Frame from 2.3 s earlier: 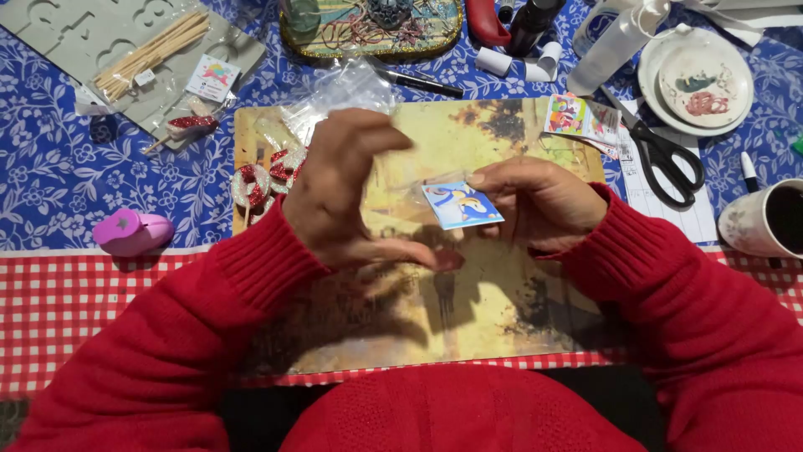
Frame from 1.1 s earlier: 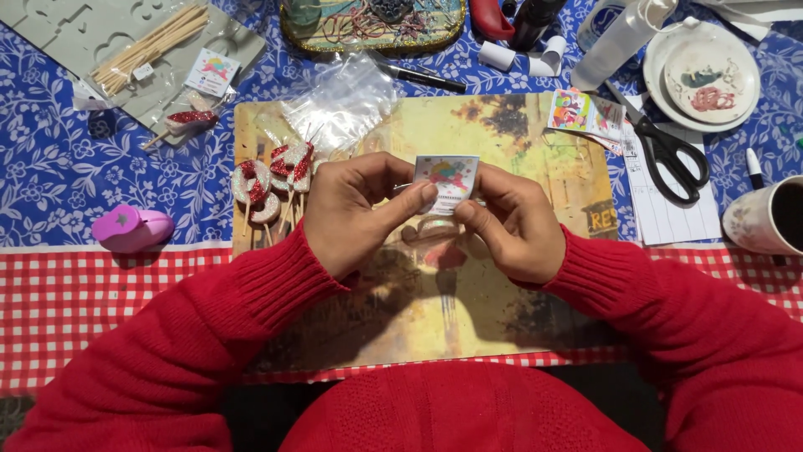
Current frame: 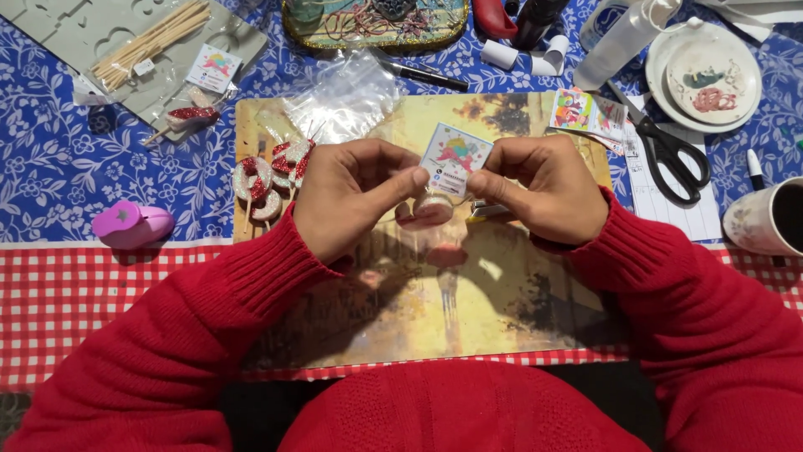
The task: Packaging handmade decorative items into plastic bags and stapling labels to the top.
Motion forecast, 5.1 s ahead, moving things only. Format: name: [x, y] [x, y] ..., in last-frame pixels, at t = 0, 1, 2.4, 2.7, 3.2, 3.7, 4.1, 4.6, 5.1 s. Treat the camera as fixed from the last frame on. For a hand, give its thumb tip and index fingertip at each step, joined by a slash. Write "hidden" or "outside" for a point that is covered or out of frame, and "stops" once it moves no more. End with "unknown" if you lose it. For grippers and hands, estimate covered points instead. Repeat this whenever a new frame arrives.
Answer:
clear bag containing a glitter number candle: [424, 211] [400, 251] hidden hidden hidden hidden hidden [418, 233] [418, 250]
folded label with colorful logo and blue back: [454, 161] [452, 218] [476, 233] [481, 232] [483, 244] [477, 244] [472, 243] [467, 226] [448, 233]
small yellow and metal stapler: [489, 211] [500, 179] [475, 188] [491, 185] [478, 202] [478, 198] [473, 199] [471, 184] [482, 209]
left hand: [417, 175]/[421, 167] [422, 217]/[422, 218] [444, 240]/[447, 222] [444, 240]/[450, 228] [455, 251]/[444, 238] [456, 257]/[430, 243] [456, 262]/[431, 240] [430, 222]/[442, 198] [426, 227]/[420, 222]
right hand: [474, 181]/[481, 192] [508, 201]/[483, 166] [486, 178]/[476, 187] [499, 174]/[487, 172] [485, 199]/[476, 191] [482, 195]/[469, 189] [480, 191]/[467, 189] [489, 191]/[463, 187] [486, 246]/[461, 183]

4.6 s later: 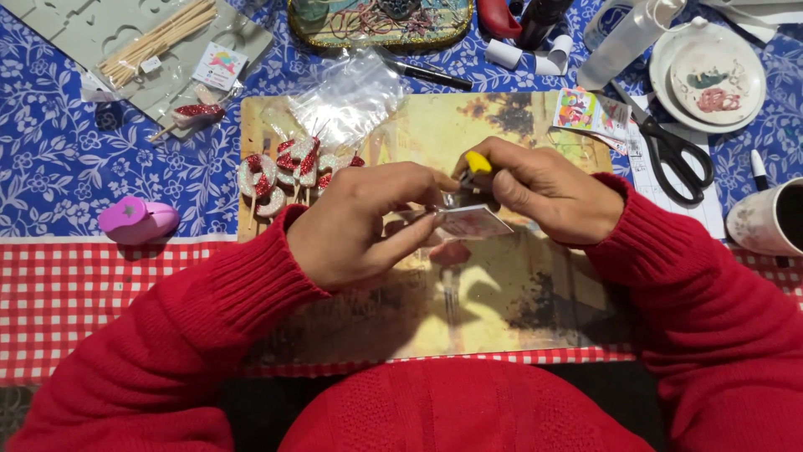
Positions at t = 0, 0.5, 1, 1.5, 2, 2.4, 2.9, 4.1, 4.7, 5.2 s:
clear bag containing a glitter number candle: [420, 229] [420, 245] [422, 243] [426, 253] [427, 254] [419, 257] [411, 263] hidden hidden hidden
folded label with colorful logo and blue back: [470, 222] [451, 228] [460, 219] [469, 223] [466, 225] [468, 225] [468, 223] [456, 228] [440, 227] [437, 234]
small yellow and metal stapler: [474, 178] [486, 204] [475, 225] [483, 228] [476, 229] [482, 226] [489, 221] [461, 231] [444, 231] [451, 233]
left hand: [432, 218]/[446, 193] [428, 222]/[423, 217] [432, 221]/[429, 213] [440, 239]/[438, 218] [438, 232]/[436, 225] [439, 227]/[436, 221] [438, 226]/[443, 219] [441, 228]/[440, 216] [452, 252]/[418, 222] [412, 251]/[432, 209]
right hand: [493, 186]/[466, 181] [489, 241]/[465, 177] [471, 258]/[454, 192] [468, 264]/[450, 219] [460, 262]/[450, 223] [472, 253]/[455, 219] [479, 243]/[460, 215] [446, 261]/[439, 227] [457, 247]/[437, 212] [449, 262]/[431, 209]

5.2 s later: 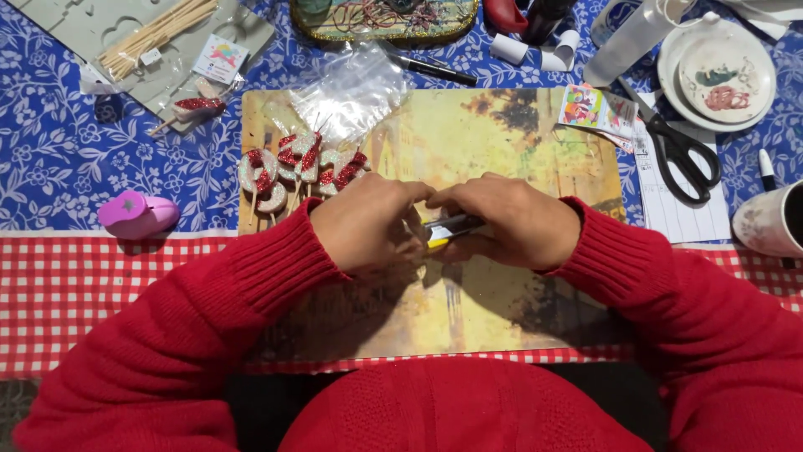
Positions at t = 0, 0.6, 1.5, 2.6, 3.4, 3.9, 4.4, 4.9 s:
clear bag containing a glitter number candle: hidden [403, 247] [198, 91] stops
folded label with colorful logo and blue back: [438, 231] [449, 228] [215, 34] [223, 46] stops
small yellow and metal stapler: [452, 231] [496, 180] [472, 191] [487, 174] [482, 182] [476, 148] hidden hidden
small clear plastic bag: hidden hidden hidden [360, 67] [367, 49] [364, 36] [327, 127] [317, 120]
left hand: [413, 248]/[433, 207] [425, 227]/[421, 223] [190, 40]/[188, 41] [326, 72]/[323, 67] [340, 61]/[346, 55] [332, 48]/[332, 51] [295, 88]/[287, 73] [295, 96]/[282, 66]
right hand: [449, 259]/[432, 206] [502, 190]/[501, 164] [484, 207]/[484, 186] [498, 186]/[502, 164] [467, 204]/[466, 183] [486, 158]/[494, 136] [402, 171]/[394, 154] [341, 167]/[360, 143]

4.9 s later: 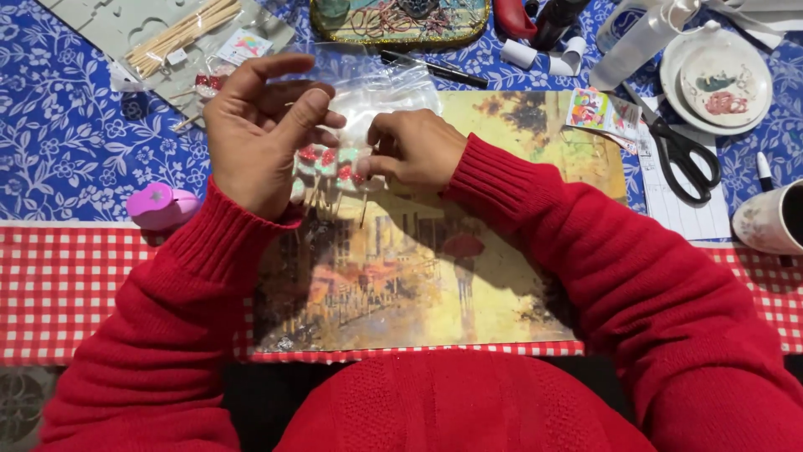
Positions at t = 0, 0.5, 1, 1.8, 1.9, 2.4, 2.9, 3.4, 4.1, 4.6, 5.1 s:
small clear plastic bag: [339, 119] [338, 147] [344, 149] [393, 160] [404, 160] [405, 196] [411, 221] [417, 229] [430, 240] stops
white number candle with red glitter bow: [355, 171] [360, 183] [363, 183] [488, 198] [488, 210] [447, 224] [505, 210] [476, 194] [481, 231] stops
left hand: [319, 95]/[308, 67] [313, 84]/[314, 90] [337, 107]/[332, 88] [391, 132]/[394, 128] [401, 133]/[405, 117] [371, 126]/[358, 131] [418, 188]/[396, 151] [425, 193]/[416, 179] [435, 200]/[437, 196] [431, 215]/[430, 205] [423, 216]/[418, 205]
right hand: [358, 169]/[376, 146] [365, 196]/[366, 155] [376, 199]/[369, 153] [503, 202]/[481, 165] [501, 211]/[483, 194] [455, 228]/[441, 216] [513, 218]/[497, 208] [483, 199]/[472, 186] [479, 248]/[473, 228] [485, 241]/[481, 228] [485, 237]/[479, 220]

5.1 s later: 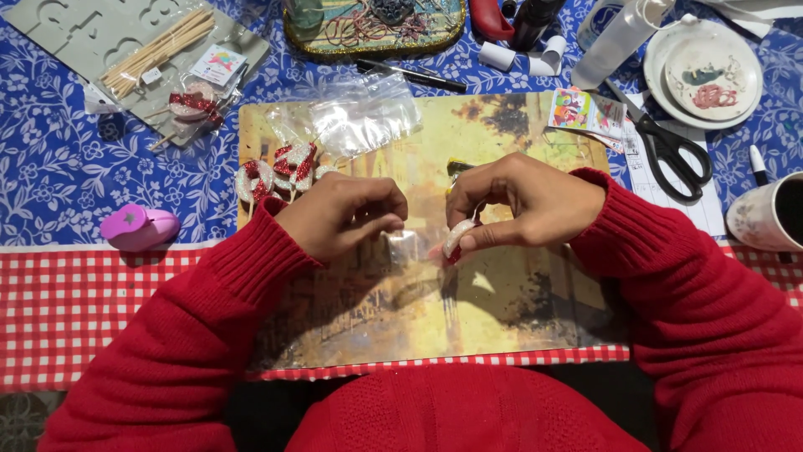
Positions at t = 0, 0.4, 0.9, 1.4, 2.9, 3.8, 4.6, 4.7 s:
small clear plastic bag: [412, 257] [404, 254] [404, 256] [413, 254] [426, 239] [434, 196] [437, 186] [436, 189]
white number candle with red glitter bow: [459, 239] [485, 227] [457, 201] [443, 200] [428, 240] [434, 180] stops
left hand: [401, 229]/[395, 218] [397, 230]/[395, 223] [405, 239]/[405, 230] [415, 242]/[411, 231] [415, 212]/[413, 201] [423, 231]/[417, 186] [424, 227]/[417, 185] [425, 229]/[422, 194]
right hand: [463, 247]/[457, 230] [497, 238]/[486, 217] [465, 210]/[461, 188] [451, 207]/[457, 177] [433, 204]/[441, 198] [445, 179]/[458, 152] [445, 180]/[464, 144] [445, 186]/[462, 156]

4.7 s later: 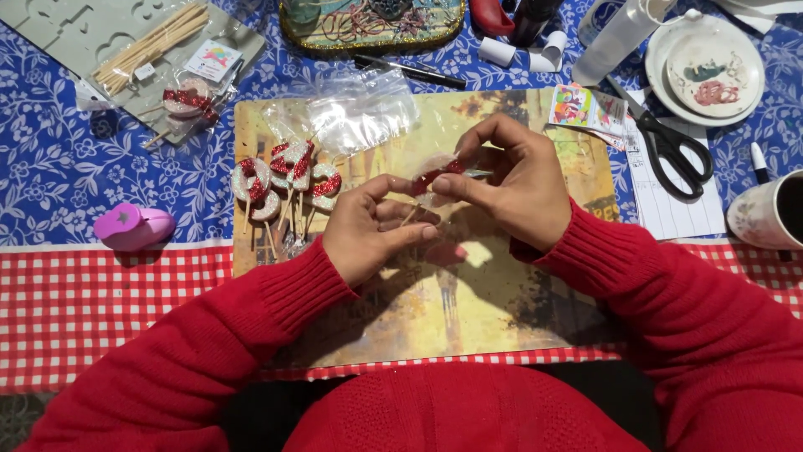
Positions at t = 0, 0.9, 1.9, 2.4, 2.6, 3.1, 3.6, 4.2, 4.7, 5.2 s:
small clear plastic bag: [437, 188] [426, 221] [409, 229] [414, 217] [414, 213] [408, 211] [416, 218] [411, 218] stops
white number candle with red glitter bow: [438, 177] [426, 218] [408, 231] [416, 219] [415, 213] [408, 211] [416, 219] [411, 221] stops
left hand: [425, 229]/[421, 193] [429, 235]/[435, 188] [410, 204]/[409, 197] [401, 188]/[385, 149] [394, 185]/[403, 168] [392, 174]/[385, 163] [398, 182]/[399, 174] [402, 186]/[408, 183] stops
right hand: [445, 185]/[462, 156] [452, 203]/[448, 178] [439, 204]/[437, 176] [444, 194]/[439, 178] [442, 188]/[438, 162] [442, 181]/[438, 177] [440, 178]/[440, 186] [448, 177]/[447, 176] [570, 126]/[593, 90] [593, 126]/[594, 86]

